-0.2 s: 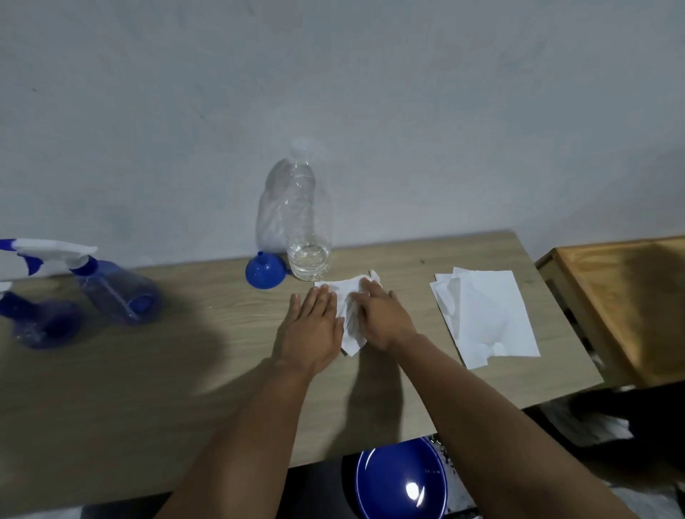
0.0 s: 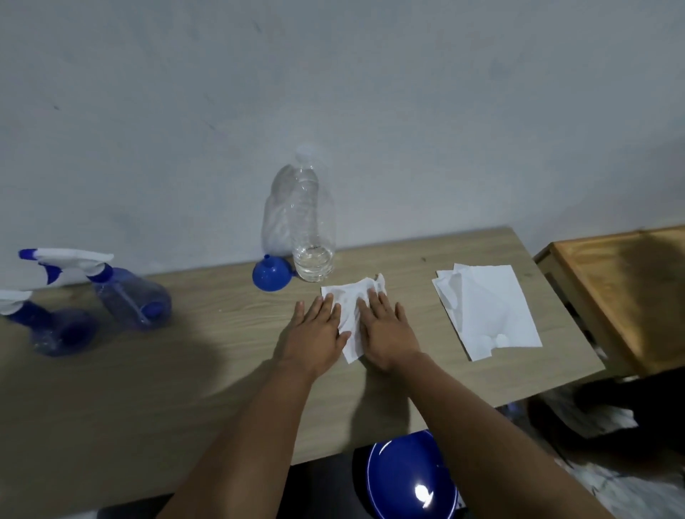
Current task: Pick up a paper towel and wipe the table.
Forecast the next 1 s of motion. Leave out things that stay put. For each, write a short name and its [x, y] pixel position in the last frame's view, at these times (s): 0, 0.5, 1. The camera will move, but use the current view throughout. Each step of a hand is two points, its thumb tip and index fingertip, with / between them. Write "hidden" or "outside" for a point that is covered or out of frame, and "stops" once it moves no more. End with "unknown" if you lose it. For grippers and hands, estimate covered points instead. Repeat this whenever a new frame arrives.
crumpled white paper towel: [353, 312] [369, 423] outside
left hand: [346, 330]/[336, 302] [343, 447]/[358, 426] outside
right hand: [358, 329]/[363, 296] [383, 458]/[377, 436] outside

